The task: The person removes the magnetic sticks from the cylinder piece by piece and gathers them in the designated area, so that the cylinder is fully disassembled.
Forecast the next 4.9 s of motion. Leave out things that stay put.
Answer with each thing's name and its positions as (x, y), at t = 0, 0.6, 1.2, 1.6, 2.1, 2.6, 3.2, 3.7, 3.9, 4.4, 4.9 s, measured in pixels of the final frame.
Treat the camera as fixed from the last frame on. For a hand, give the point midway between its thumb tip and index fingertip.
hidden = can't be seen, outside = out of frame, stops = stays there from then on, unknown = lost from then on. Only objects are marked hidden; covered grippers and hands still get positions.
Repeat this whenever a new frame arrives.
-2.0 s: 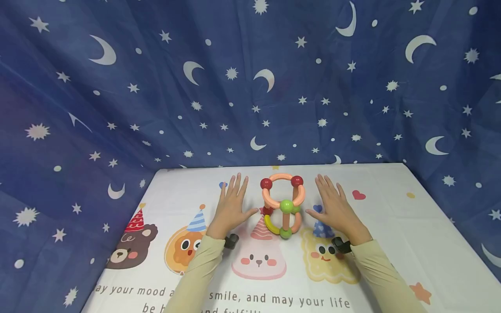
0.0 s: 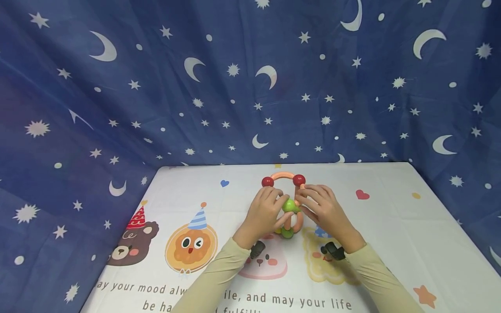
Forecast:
left hand: (289, 204) (290, 204) (289, 204) (289, 204) (283, 204) (280, 204) (279, 203) (279, 203) (278, 204) (274, 205) (282, 208)
right hand: (296, 202) (294, 204) (296, 207) (297, 209) (290, 206) (286, 207) stops

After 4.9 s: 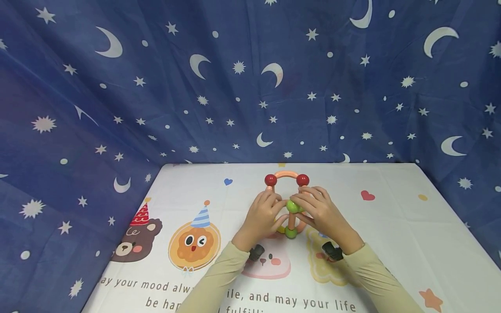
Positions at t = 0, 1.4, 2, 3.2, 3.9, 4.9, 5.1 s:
green magnetic ball: (293, 206) (292, 210) (292, 212) (285, 204) (278, 207) (255, 203) (251, 201)
left hand: (286, 208) (289, 210) (291, 211) (287, 205) (278, 205) (255, 203) (250, 201)
right hand: (291, 206) (293, 215) (290, 218) (288, 220) (287, 221) (289, 217) (289, 217)

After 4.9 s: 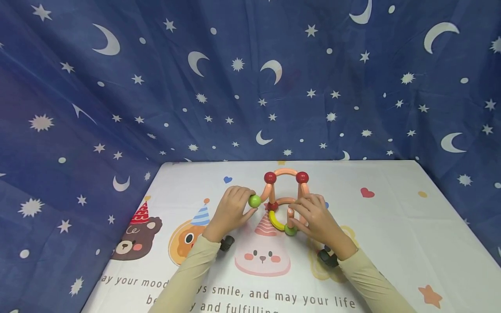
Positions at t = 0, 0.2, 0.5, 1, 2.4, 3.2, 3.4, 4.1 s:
green magnetic ball: (254, 201) (250, 199) (243, 198) (244, 197) (255, 165) stops
left hand: (254, 201) (250, 199) (243, 199) (243, 198) (248, 184) (265, 196) (263, 193) (266, 175)
right hand: (289, 215) (289, 215) (289, 214) (289, 214) (290, 213) (291, 214) (291, 214) (302, 204)

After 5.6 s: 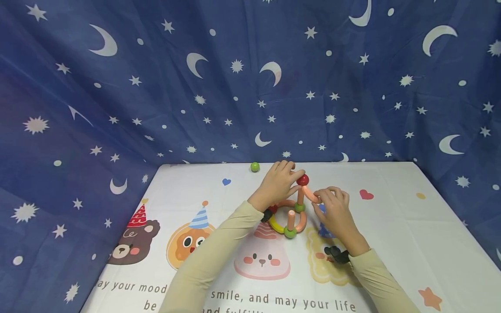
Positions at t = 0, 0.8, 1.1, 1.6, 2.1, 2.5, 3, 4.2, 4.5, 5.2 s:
curved peach magnetic stick: (310, 195) (311, 195) (312, 195) (323, 196) (345, 193) (352, 187) (348, 188) (341, 194) (339, 194) (337, 189)
right hand: (313, 200) (314, 200) (316, 202) (326, 202) (346, 198) (353, 192) (350, 191) (347, 202) (343, 202) (326, 186)

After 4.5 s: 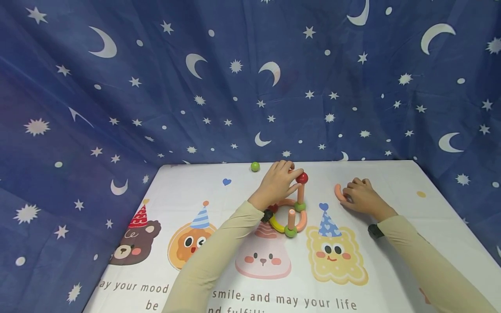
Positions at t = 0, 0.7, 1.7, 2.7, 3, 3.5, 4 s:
left hand: (301, 178) (293, 175) (277, 177) stops
right hand: (343, 201) (326, 185) (300, 180) (299, 181) (300, 182) stops

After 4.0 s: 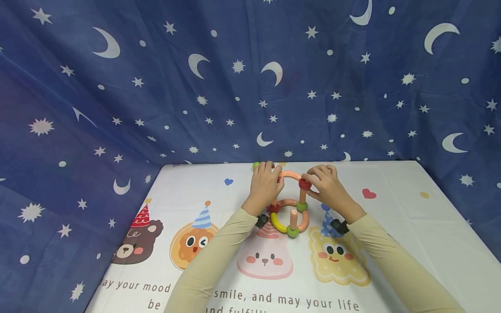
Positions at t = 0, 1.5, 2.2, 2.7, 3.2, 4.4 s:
red magnetic ball: (305, 183) (308, 175) (309, 175) (309, 177) (313, 174) (312, 194)
right hand: (303, 185) (306, 177) (307, 176) (307, 178) (312, 175) (310, 195)

